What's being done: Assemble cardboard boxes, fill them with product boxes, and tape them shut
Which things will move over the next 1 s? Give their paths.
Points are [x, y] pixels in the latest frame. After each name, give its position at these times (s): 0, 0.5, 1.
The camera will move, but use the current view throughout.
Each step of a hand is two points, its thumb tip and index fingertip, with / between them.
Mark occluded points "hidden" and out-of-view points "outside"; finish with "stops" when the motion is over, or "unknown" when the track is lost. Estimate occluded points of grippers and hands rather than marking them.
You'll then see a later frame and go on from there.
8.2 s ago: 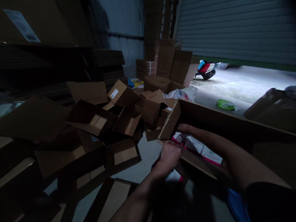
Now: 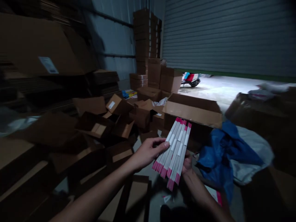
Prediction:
bundle of white and pink product boxes: [173, 151] [140, 172] [131, 181]
left hand: [170, 142]/[172, 146] [133, 166]/[136, 170] [119, 180]/[125, 181]

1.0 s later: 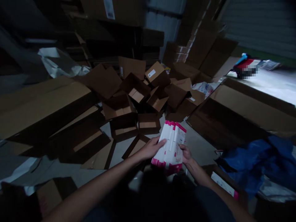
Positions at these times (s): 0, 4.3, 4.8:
large open cardboard box: [240, 120] [235, 152] [230, 146]
bundle of white and pink product boxes: [170, 146] [178, 154] [178, 154]
left hand: [165, 141]/[166, 144] [189, 144]/[188, 144] [193, 140]/[193, 141]

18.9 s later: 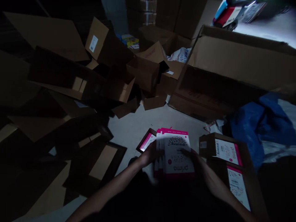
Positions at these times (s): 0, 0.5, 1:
stack of white and pink product boxes: [173, 154] [154, 138] [158, 154]
thin stack of white and pink product boxes: [178, 154] [192, 149] [205, 143]
left hand: [167, 151]/[168, 145] [149, 135]/[156, 128] [163, 144]/[165, 143]

